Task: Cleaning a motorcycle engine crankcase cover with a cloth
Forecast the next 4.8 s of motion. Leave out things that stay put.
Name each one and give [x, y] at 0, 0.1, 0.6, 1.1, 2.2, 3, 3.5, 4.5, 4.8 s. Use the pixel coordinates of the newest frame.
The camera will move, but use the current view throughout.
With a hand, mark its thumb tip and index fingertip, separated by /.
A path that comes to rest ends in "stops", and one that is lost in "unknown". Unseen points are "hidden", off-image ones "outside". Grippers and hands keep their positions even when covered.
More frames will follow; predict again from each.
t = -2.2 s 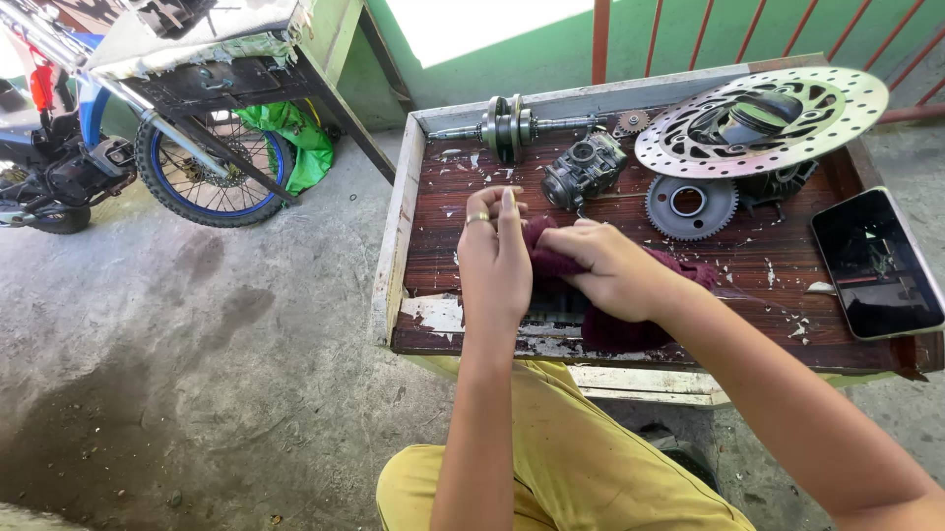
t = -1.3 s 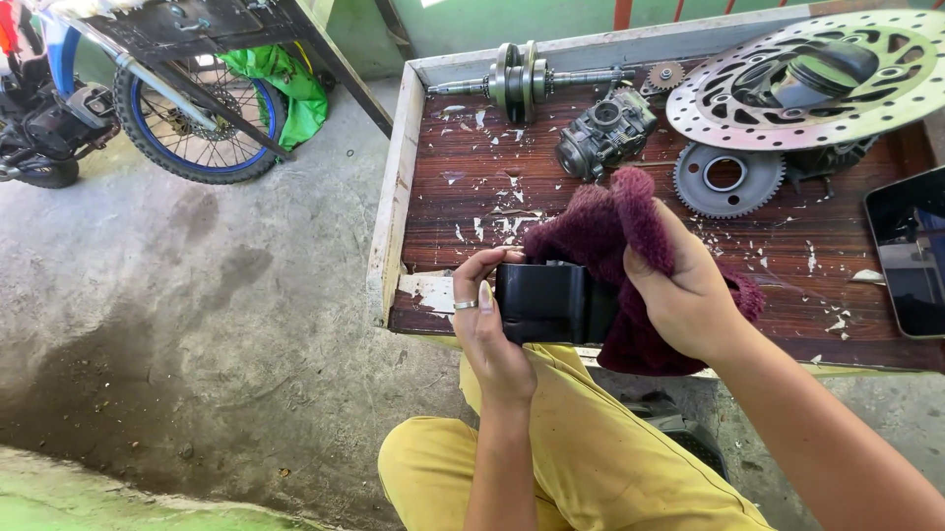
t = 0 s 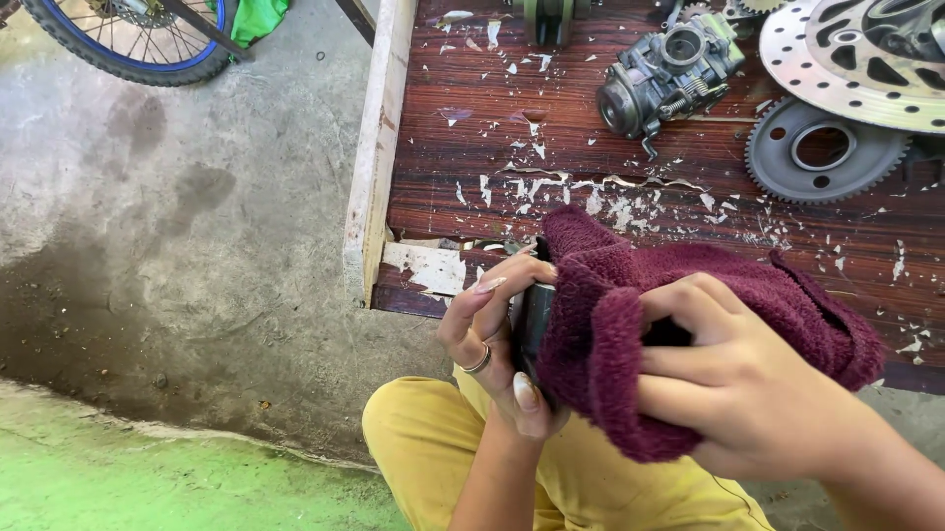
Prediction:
grey metal crankcase cover: [534, 332] [533, 336] [541, 345] [536, 348] [577, 272] [523, 274] [502, 213] [537, 263] [523, 268]
maroon cloth: [664, 317] [664, 320] [660, 313] [655, 316] [657, 230] [717, 175] [629, 262] [680, 174] [586, 233]
left hand: [522, 369]/[499, 288] [516, 375]/[495, 293] [516, 383]/[495, 301] [516, 385]/[502, 304] [482, 209]/[521, 153] [418, 214]/[438, 168] [436, 198]/[464, 142] [445, 205]/[464, 168] [431, 209]/[452, 172]
right hand: [669, 427]/[622, 392] [656, 429]/[620, 403] [656, 411]/[633, 379] [668, 415]/[641, 388] [656, 261]/[626, 229] [799, 176]/[775, 115] [591, 366]/[563, 323] [684, 40]/outside [521, 140]/[495, 107]

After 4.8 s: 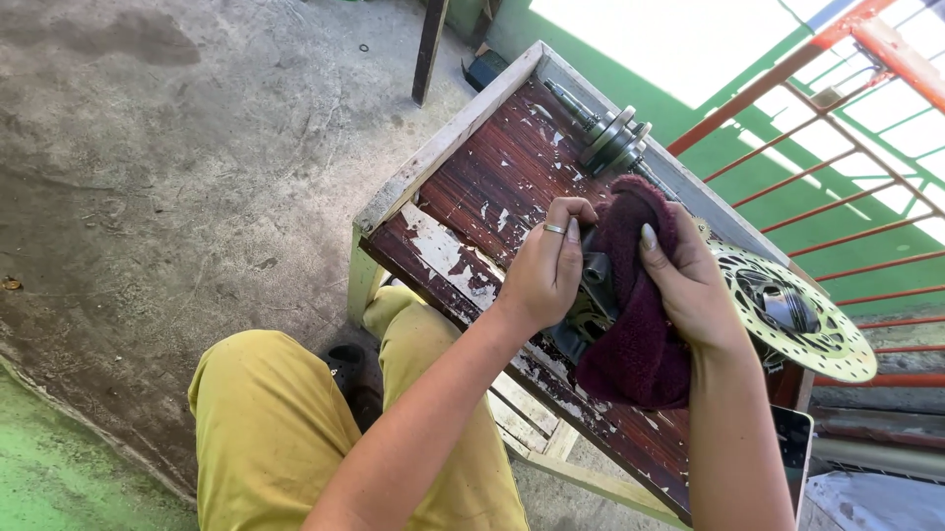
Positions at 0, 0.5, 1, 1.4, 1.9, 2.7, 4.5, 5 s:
grey metal crankcase cover: [591, 298] [603, 301] [601, 300] [606, 297] [629, 301] [637, 315] stops
maroon cloth: [632, 302] [678, 291] [635, 316] [641, 319] [671, 308] [654, 332] [756, 530] [621, 429]
left hand: [569, 230]/[591, 222] [566, 232]/[590, 225] [562, 246]/[587, 239] [600, 297]/[596, 248] [633, 296]/[630, 251] [638, 307]/[655, 268] [630, 222]/[635, 222] [633, 224]/[634, 217]
right hand: [642, 235]/[633, 212] [748, 237]/[760, 219] [679, 257]/[677, 238] [687, 246]/[680, 229] [749, 241]/[739, 229] [685, 241]/[675, 233] outside/[841, 526] [712, 390]/[702, 368]

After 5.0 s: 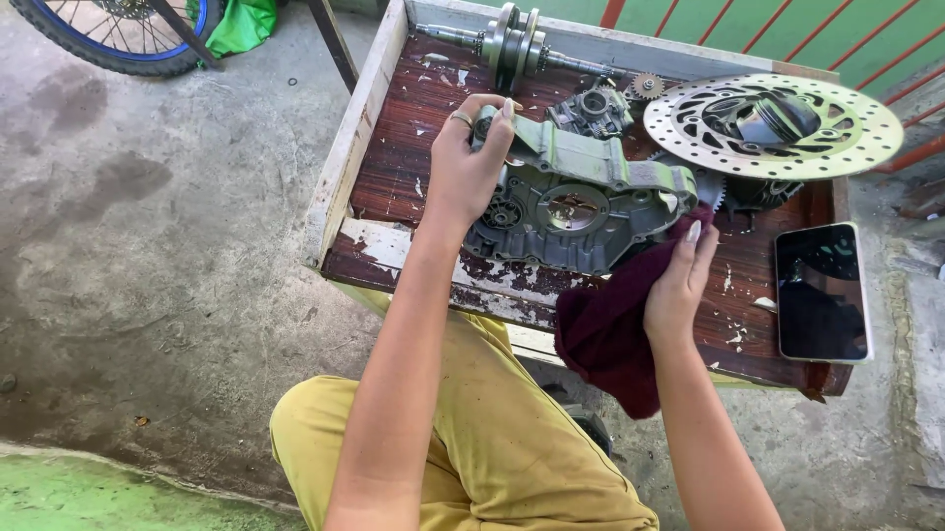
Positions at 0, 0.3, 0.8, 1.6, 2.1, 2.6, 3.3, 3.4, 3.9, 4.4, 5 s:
grey metal crankcase cover: [576, 199] [585, 204] [609, 215] [557, 379] [553, 405] [648, 396] [528, 284] [527, 284] [527, 286] [532, 272] [531, 266]
maroon cloth: [620, 317] [607, 308] [638, 311] [681, 370] [736, 423] [814, 467] [622, 293] [623, 293] [620, 304] [621, 301] [620, 293]
left hand: [507, 122]/[514, 112] [531, 148]/[536, 123] [525, 163]/[519, 127] [459, 465]/[409, 411] [361, 485]/[366, 476] [418, 409]/[448, 365] [429, 244]/[424, 244] [433, 245]/[420, 244] [449, 256]/[418, 259] [464, 222]/[433, 245] [454, 212]/[411, 201]
right hand: [692, 238]/[680, 218] [690, 247]/[666, 227] [756, 252]/[726, 228] [739, 377]/[694, 386] [769, 449]/[753, 457] [875, 417]/[826, 388] [600, 193]/[611, 200] [594, 191]/[606, 201] [584, 189]/[605, 199] [586, 178]/[610, 194] [586, 173]/[612, 187]

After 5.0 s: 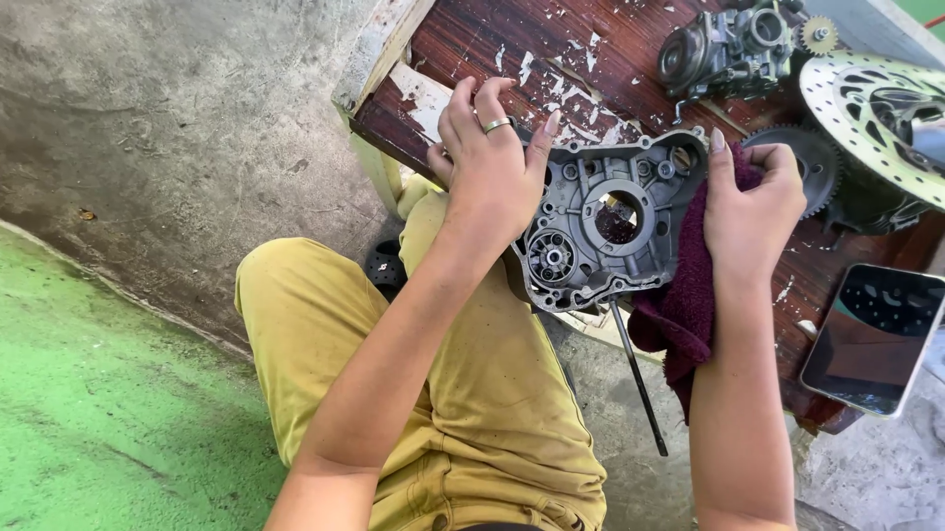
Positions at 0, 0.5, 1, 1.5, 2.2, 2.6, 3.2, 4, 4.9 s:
grey metal crankcase cover: [605, 221] [613, 226] [595, 227] [583, 232] [598, 215] [599, 213] [599, 213] [606, 205] [628, 220]
maroon cloth: [684, 288] [832, 329] [659, 300] [650, 294] [810, 378] [689, 311] [714, 280] [746, 292] hidden
left hand: [554, 120]/[503, 84] [551, 128]/[512, 88] [539, 129]/[515, 101] [542, 133]/[518, 110] [552, 84]/[542, 89] [551, 79]/[545, 83] [551, 82]/[543, 86] [556, 76]/[547, 82] [574, 85]/[559, 97]
right hand: [720, 139]/[737, 169] outside [659, 325]/[631, 265] [646, 308]/[635, 290] [944, 439]/[872, 346] [712, 283]/[729, 261] [670, 294]/[678, 254] [630, 296]/[688, 239] unknown

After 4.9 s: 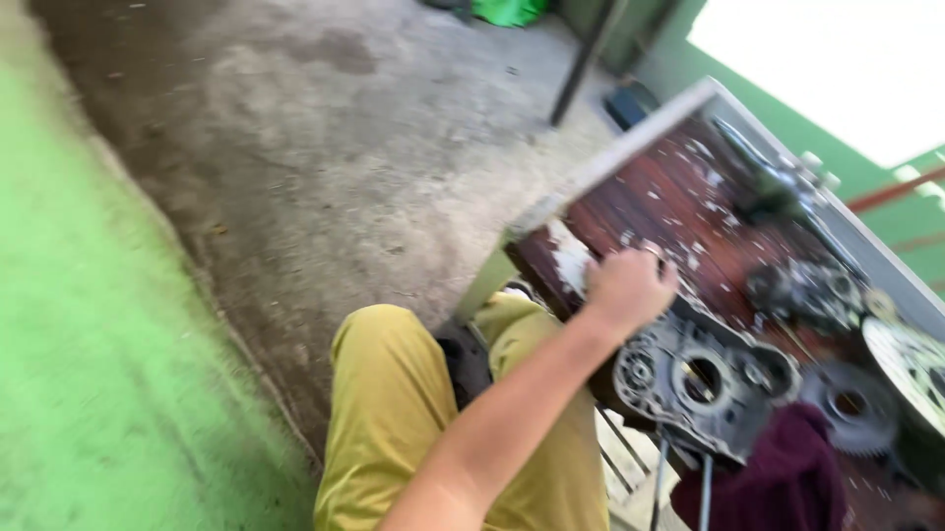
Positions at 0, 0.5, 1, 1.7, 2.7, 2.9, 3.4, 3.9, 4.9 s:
grey metal crankcase cover: [697, 381] [699, 382] [702, 378] [686, 374] [678, 368] stops
maroon cloth: hidden hidden hidden [820, 530] [771, 481] [847, 490] [755, 430] [749, 427] [745, 476]
left hand: [673, 271]/[655, 275] [675, 272]/[662, 270] [675, 266]/[657, 265] [672, 274]/[659, 269] [662, 263]/[645, 265] [660, 262]/[643, 265] [658, 260]/[646, 264] [655, 260]/[643, 264] [654, 259]/[634, 255]

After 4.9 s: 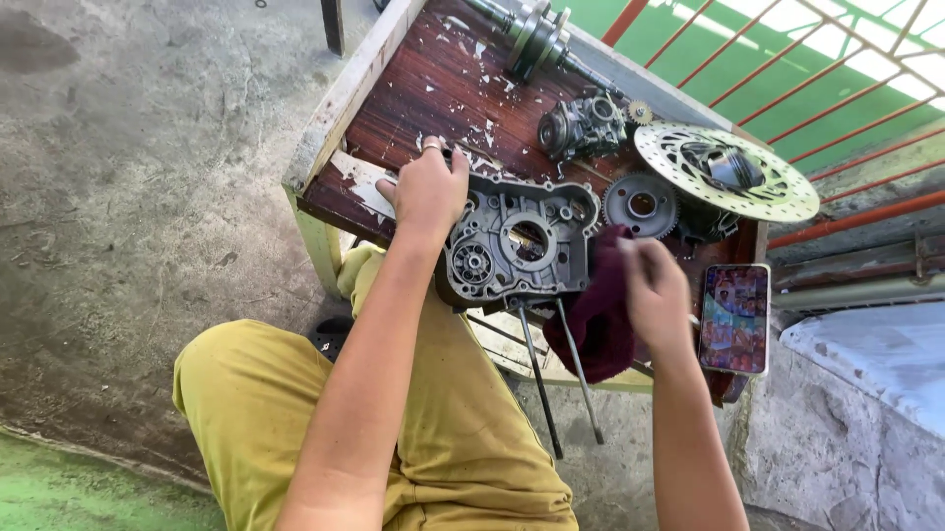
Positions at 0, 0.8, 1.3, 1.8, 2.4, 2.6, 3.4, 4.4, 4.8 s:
maroon cloth: [598, 307] [591, 249] [583, 233] [593, 255] [584, 231] [590, 246] [591, 237] [649, 312] [616, 298]
right hand: [622, 253]/[624, 253] [550, 293]/[600, 256] [549, 257]/[600, 212] [558, 305]/[593, 259] [546, 239]/[596, 203] [560, 260]/[602, 228] [560, 246]/[606, 211] [736, 305]/[704, 300] [643, 300]/[660, 288]

